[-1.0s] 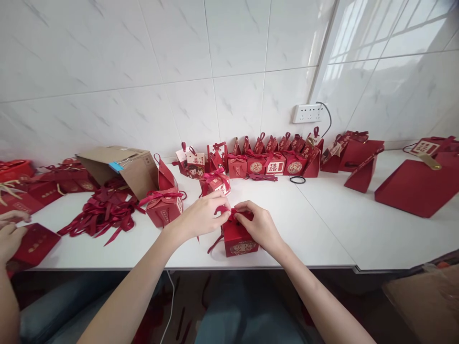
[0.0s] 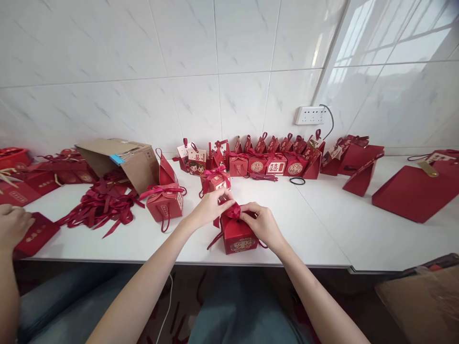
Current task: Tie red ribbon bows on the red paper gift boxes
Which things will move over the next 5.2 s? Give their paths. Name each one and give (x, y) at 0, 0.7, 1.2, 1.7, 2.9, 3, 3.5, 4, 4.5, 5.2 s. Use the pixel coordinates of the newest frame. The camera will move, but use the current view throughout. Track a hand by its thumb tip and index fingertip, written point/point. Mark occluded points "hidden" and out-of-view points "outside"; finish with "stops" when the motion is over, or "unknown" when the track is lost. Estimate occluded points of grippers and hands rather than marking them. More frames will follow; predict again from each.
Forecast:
red satin ribbon: (233, 210) (238, 211) (240, 218) (240, 216) (239, 220) (239, 219) (239, 221) (240, 220) (242, 220) (243, 223)
left hand: (234, 201)/(232, 202) (240, 216)/(238, 219) (240, 210)/(242, 224) (238, 208)/(238, 222) (229, 219)/(227, 227) (229, 219)/(227, 227) (226, 217)/(221, 229) (226, 217)/(219, 229) (228, 218)/(222, 226) (227, 226)/(245, 225)
right hand: (240, 214)/(235, 215) (241, 211)/(242, 211) (244, 212)/(242, 213) (243, 219)/(243, 222) (247, 219)/(254, 229) (248, 220)/(256, 229) (248, 220)/(261, 233) (253, 219)/(259, 229) (254, 205)/(258, 208) (239, 208)/(240, 214)

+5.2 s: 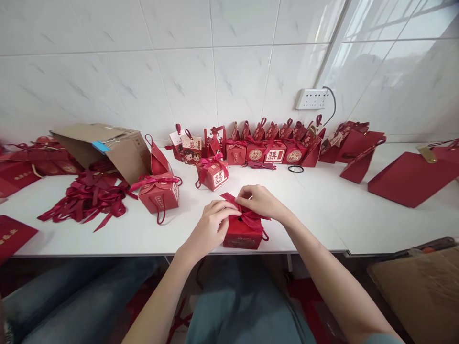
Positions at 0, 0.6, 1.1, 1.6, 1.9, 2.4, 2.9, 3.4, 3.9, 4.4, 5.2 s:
red paper gift box: (243, 229) (244, 226) (244, 226) (242, 229) (241, 225) (244, 222) (242, 225) (241, 226) (243, 224) (269, 181) (252, 204)
red satin ribbon: (242, 213) (247, 211) (246, 210) (242, 214) (242, 214) (244, 210) (241, 212) (241, 212) (243, 211) (267, 151) (254, 193)
left hand: (226, 217)/(245, 215) (226, 217)/(246, 208) (226, 219)/(250, 212) (226, 221)/(250, 216) (227, 221)/(250, 212) (227, 209)/(238, 196) (227, 213)/(220, 226) (226, 214)/(217, 225) (236, 247)/(224, 209) (222, 220)/(218, 209) (206, 214)/(211, 201)
right hand: (238, 198)/(239, 203) (262, 200)/(265, 206) (245, 192)/(244, 189) (240, 199)/(240, 202) (238, 197)/(240, 196) (251, 221)/(271, 231) (256, 209)/(266, 221) (258, 211)/(269, 221) (252, 242)/(256, 198) (290, 172)/(266, 182) (262, 229)/(281, 179)

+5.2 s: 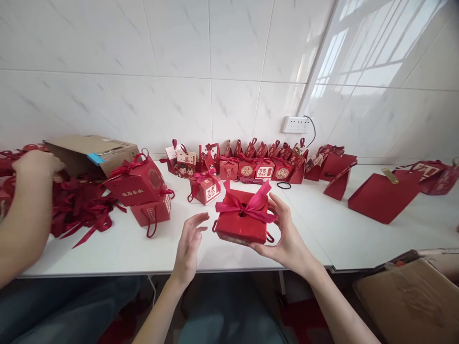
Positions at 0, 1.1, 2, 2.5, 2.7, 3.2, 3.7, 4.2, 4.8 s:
red paper gift box: (242, 218) (239, 239) (243, 237) stops
red satin ribbon: (244, 207) (240, 228) (243, 227) stops
left hand: (198, 228)/(203, 214) (217, 235)/(201, 208) (229, 251)/(230, 241) (224, 260)/(229, 256) (223, 267)/(227, 265) (221, 268)/(228, 267) (219, 269)/(226, 269) (246, 223)/(248, 225) (247, 230)/(248, 226)
right hand: (252, 243)/(268, 195) (241, 270)/(262, 229) (262, 243)/(260, 244) (269, 255)/(263, 252) (270, 258)/(263, 255) (270, 259)/(264, 258) (268, 272)/(261, 268) (269, 276)/(261, 274) (265, 245)/(265, 267)

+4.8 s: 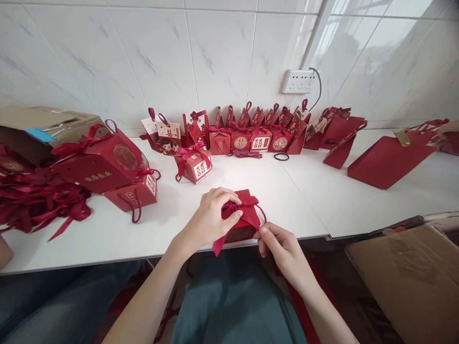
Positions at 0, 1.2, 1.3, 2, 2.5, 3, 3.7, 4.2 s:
red satin ribbon: (239, 208) (233, 208) (233, 208) (222, 209) (225, 209) (228, 213) stops
left hand: (240, 210)/(241, 206) (213, 202)/(212, 207) (214, 204)/(212, 205) (219, 207)/(216, 200) (221, 201)/(215, 202) (221, 202)/(216, 204) (215, 206)/(214, 203) (220, 205)/(216, 207)
right hand: (261, 226)/(260, 246) (250, 194)/(256, 208) (252, 196)/(256, 208) (227, 207)/(223, 203) (232, 205)/(228, 207) (239, 207)/(230, 211) (239, 212)/(230, 221) (241, 211)/(229, 216)

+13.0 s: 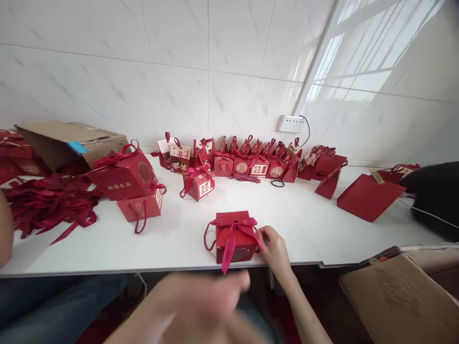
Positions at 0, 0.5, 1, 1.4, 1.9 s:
red satin ribbon: (234, 226) (237, 227) (241, 234) stops
right hand: (257, 230)/(257, 238) (256, 231)/(265, 252) (258, 242)/(267, 261) (231, 269)/(226, 288) (228, 272)/(221, 298)

